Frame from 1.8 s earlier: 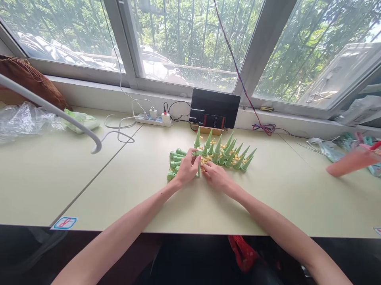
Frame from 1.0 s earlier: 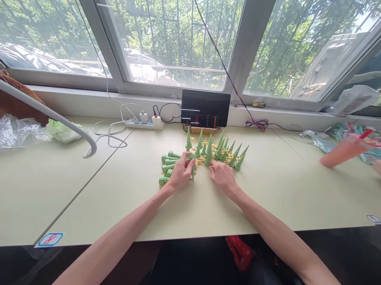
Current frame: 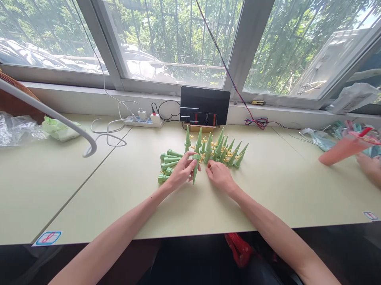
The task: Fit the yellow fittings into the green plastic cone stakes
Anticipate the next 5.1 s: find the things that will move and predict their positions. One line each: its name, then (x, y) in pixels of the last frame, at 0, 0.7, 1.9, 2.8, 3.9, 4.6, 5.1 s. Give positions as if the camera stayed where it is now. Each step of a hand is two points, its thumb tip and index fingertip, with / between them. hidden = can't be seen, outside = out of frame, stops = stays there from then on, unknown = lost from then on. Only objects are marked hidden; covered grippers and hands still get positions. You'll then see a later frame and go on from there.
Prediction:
right hand: (209, 168)/(209, 170) (207, 169)/(207, 170) (204, 171)/(204, 172) (204, 163)/(201, 166) stops

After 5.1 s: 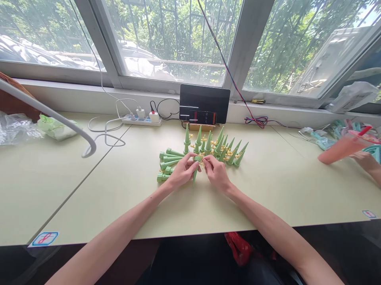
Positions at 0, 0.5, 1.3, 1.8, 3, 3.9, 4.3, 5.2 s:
right hand: (204, 161)/(203, 166) (205, 160)/(204, 164) (201, 162)/(201, 169) (198, 167)/(199, 173) (203, 162)/(202, 168) (200, 163)/(201, 172) stops

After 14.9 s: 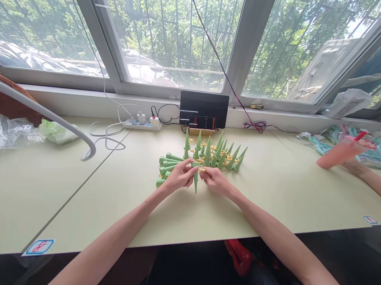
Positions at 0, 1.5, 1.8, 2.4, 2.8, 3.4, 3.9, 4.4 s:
right hand: (201, 173)/(206, 180) (201, 174)/(207, 181) (200, 176)/(205, 184) (201, 180)/(202, 187) (197, 176)/(202, 185) (200, 174)/(205, 181) (198, 179)/(204, 187) (198, 179)/(203, 187)

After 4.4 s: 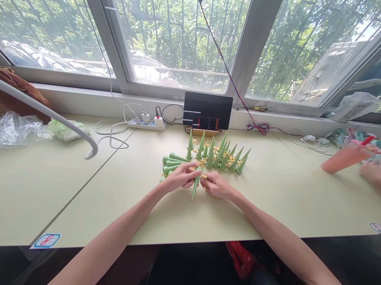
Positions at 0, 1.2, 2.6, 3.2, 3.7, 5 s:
left hand: (202, 172)/(201, 174) (203, 168)/(205, 164) (204, 167)/(208, 167) (204, 167)/(208, 168) (202, 164)/(204, 163) (192, 167)/(196, 167)
right hand: (200, 179)/(205, 188) (199, 175)/(207, 182) (200, 178)/(207, 179) (201, 178)/(208, 179) (201, 176)/(206, 176) (203, 169)/(208, 181)

